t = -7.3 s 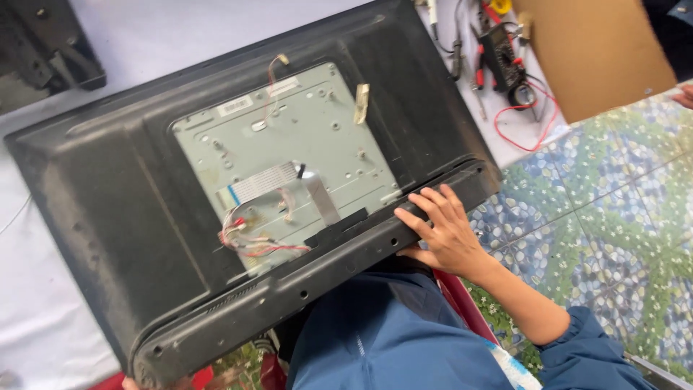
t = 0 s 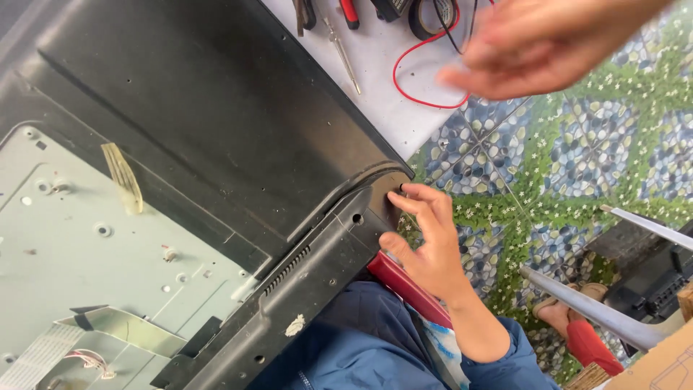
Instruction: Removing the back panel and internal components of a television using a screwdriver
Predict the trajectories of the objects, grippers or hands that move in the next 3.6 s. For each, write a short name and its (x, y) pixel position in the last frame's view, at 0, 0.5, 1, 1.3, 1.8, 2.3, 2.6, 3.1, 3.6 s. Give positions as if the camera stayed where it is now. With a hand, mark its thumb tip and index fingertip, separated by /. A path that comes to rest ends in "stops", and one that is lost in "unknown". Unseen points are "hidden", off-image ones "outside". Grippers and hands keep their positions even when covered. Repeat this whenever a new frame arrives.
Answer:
clear tester screwdriver with brass cap: (341, 52) (341, 52) (393, 79) (417, 299) (444, 252) (498, 205) (490, 201) (471, 205) (469, 225)
right hand: (381, 236)/(395, 191) (356, 64)/(365, 56) (411, 121)/(402, 106) (386, 327)/(389, 311) (480, 249)/(470, 236) (529, 221)/(539, 208) (512, 219)/(522, 206) (489, 226)/(495, 211) (488, 243)/(505, 225)

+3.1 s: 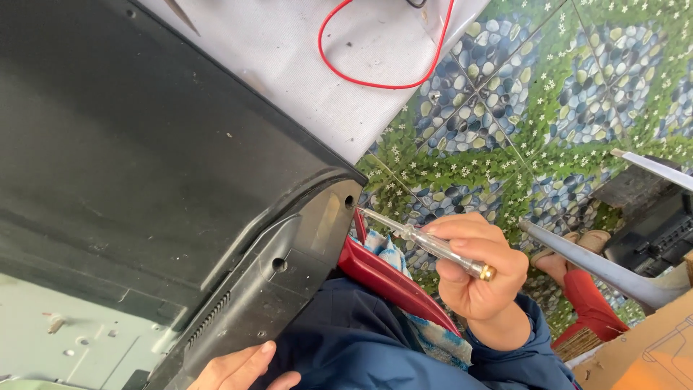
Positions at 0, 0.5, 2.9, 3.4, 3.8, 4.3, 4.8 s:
clear tester screwdriver with brass cap: (429, 243) (424, 275) (417, 227) (417, 227) (413, 227) (407, 206) (377, 239)
left hand: (298, 367)/(269, 344) outside unknown
right hand: (451, 269)/(461, 247) (447, 297)/(470, 273) (428, 247)/(444, 223) (427, 247)/(444, 226) (424, 246)/(439, 224) (495, 133)/(500, 133) (431, 242)/(418, 270)

